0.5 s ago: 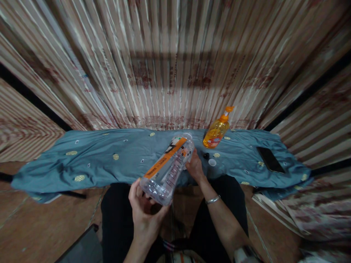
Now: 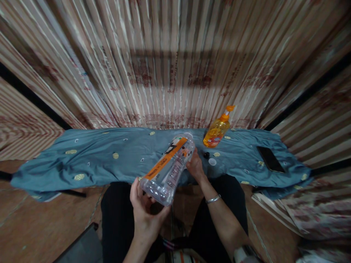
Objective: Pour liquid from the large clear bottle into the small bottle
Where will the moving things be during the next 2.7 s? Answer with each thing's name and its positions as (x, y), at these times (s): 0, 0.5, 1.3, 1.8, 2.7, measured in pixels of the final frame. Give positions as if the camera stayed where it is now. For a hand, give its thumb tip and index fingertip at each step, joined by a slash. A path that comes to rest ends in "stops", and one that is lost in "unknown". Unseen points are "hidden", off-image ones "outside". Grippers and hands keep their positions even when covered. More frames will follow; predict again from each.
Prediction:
large clear bottle with orange and silver label: (167, 169) (169, 169) (161, 167) (160, 168) (176, 168)
left hand: (170, 199)/(138, 178) (172, 198)/(143, 181) (161, 194)/(131, 177) (159, 198)/(132, 179) (174, 203)/(152, 176)

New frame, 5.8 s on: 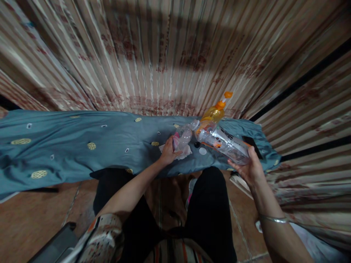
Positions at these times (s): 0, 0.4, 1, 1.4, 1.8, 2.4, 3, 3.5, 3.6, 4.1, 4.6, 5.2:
large clear bottle with orange and silver label: (224, 145) (228, 147) (230, 153) (230, 156) (231, 156) (233, 158) stops
right hand: (248, 146)/(237, 145) (247, 157)/(242, 152) (244, 170)/(247, 157) (239, 177)/(250, 161) (240, 177)/(259, 161) (239, 176)/(262, 160) (239, 176)/(264, 160) stops

